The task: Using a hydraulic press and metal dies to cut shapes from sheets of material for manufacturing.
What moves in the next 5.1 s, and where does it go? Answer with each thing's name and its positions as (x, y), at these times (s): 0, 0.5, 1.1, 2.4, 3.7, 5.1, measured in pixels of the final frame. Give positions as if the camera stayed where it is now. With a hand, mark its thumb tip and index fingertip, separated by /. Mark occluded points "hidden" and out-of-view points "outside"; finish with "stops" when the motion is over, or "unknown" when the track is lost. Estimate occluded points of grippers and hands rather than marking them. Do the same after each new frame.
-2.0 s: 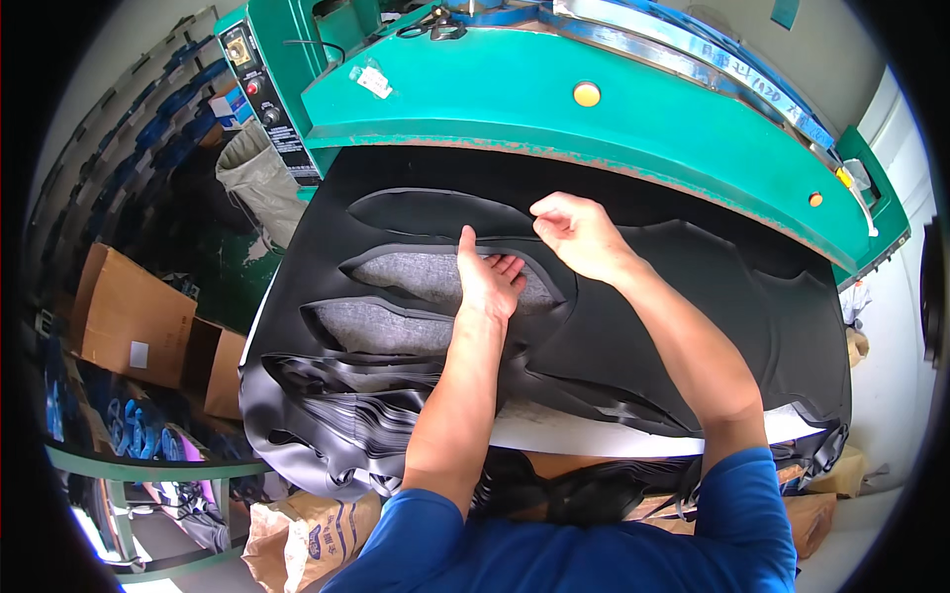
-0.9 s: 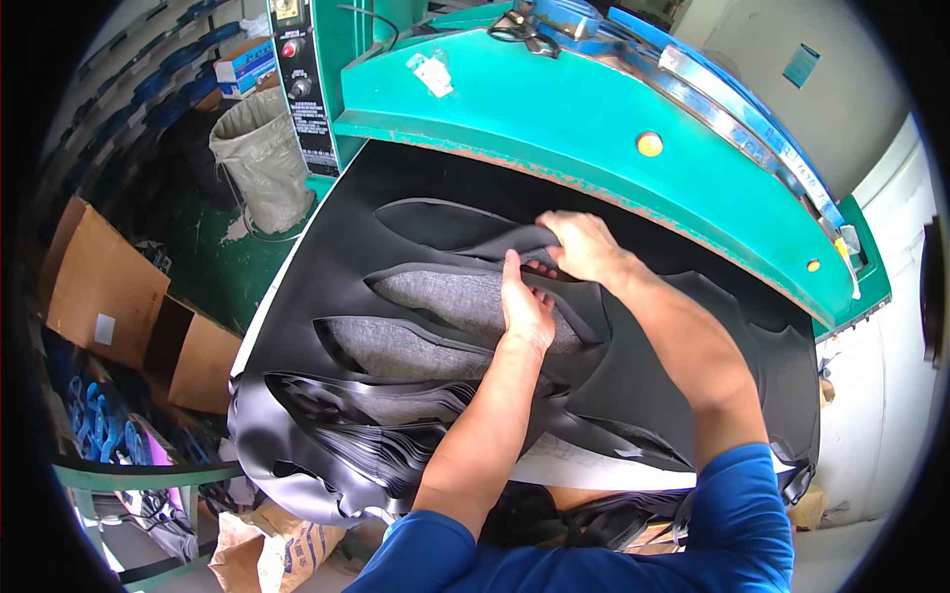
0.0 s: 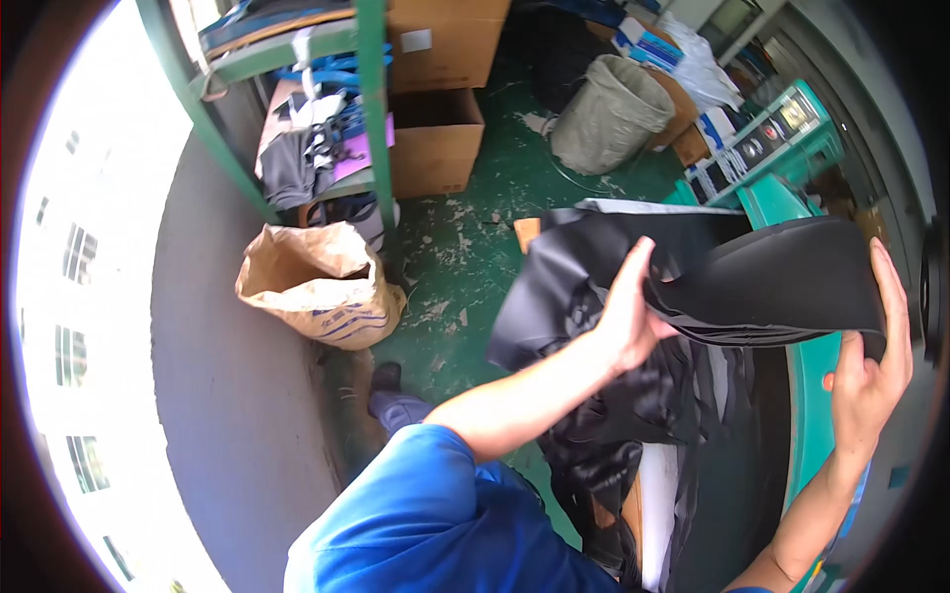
stack of black leaf-shaped cut pieces: (772, 282) (302, 241) (325, 294) hidden hidden hidden
stack of large black cut panels: (710, 496) (710, 496) (710, 496) (710, 496) (710, 496) (730, 484)
left hand: (616, 237)/(650, 265) (344, 328)/(340, 318) (359, 351)/(360, 352) (680, 551)/(657, 540) (694, 525)/(693, 521) (692, 575)/(677, 550)
right hand: (852, 316)/(853, 237) (321, 219)/(305, 197) (349, 287)/(338, 276) outside (692, 570)/(712, 555) (702, 553)/(715, 545)

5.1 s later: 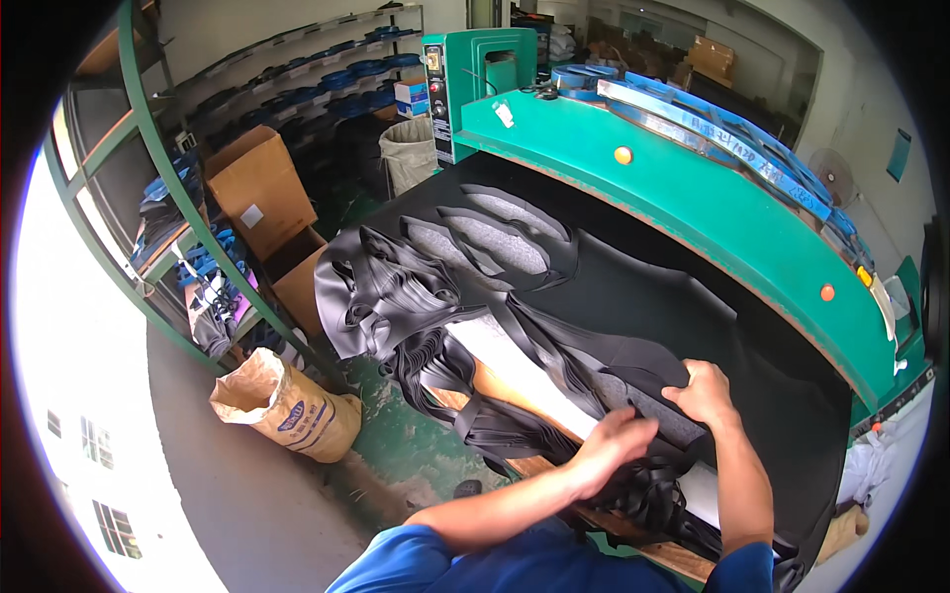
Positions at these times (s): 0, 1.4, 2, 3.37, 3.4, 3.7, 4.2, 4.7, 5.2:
stack of large black cut panels: (638, 316) (666, 336) (700, 372) (580, 428) (577, 429) (512, 434) (287, 257) (310, 167) (351, 186)
left hand: (644, 416)/(632, 411) (672, 384)/(674, 396) (640, 375)/(641, 372) (524, 511)/(538, 500) (526, 509)/(537, 500) (512, 517)/(529, 513) (310, 351)/(348, 343) (293, 245)/(311, 239) (320, 206)/(329, 209)
right hand: (666, 393)/(677, 375) (663, 408)/(669, 394) (711, 430)/(734, 382) (618, 313)/(624, 307) (617, 311)/(622, 304) (635, 292)/(648, 264) (292, 16)/(312, 13) (318, 45)/(324, 46) (416, 138)/(423, 144)

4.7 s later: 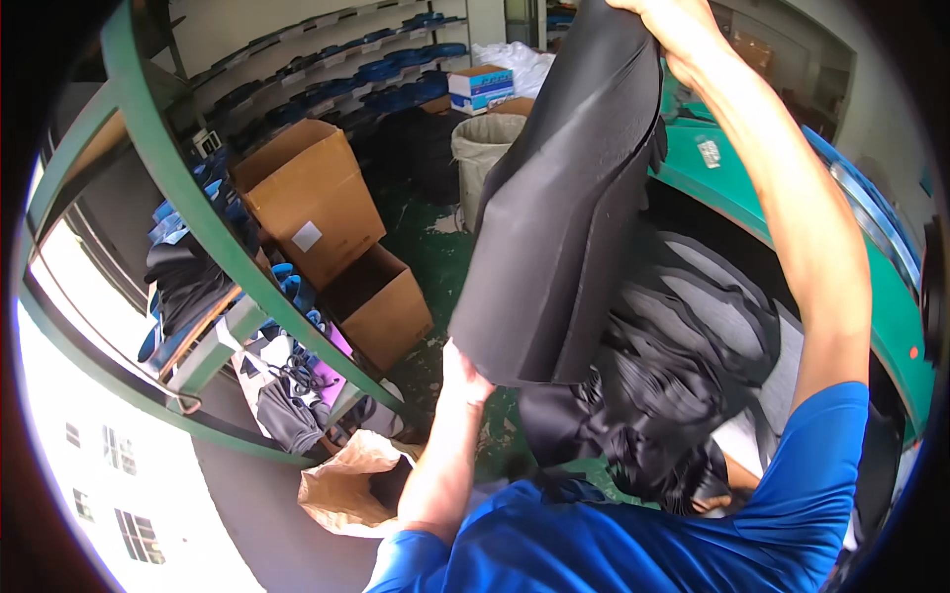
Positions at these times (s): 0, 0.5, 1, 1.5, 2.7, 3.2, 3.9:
stack of large black cut panels: (561, 208) (523, 227) (495, 253) (479, 230) (406, 130) (403, 105) (414, 122)
left hand: (468, 313)/(493, 302) (452, 232)/(459, 235) (451, 245)/(453, 253) (439, 216)/(440, 223) (392, 129)/(391, 134) (392, 104)/(392, 107) (403, 115)/(402, 115)
right hand: outside/(616, 3) (603, 158)/(608, 166) (570, 207)/(575, 215) (548, 222)/(555, 228) (429, 120)/(434, 122) (420, 100)/(424, 101) (414, 133)/(420, 138)

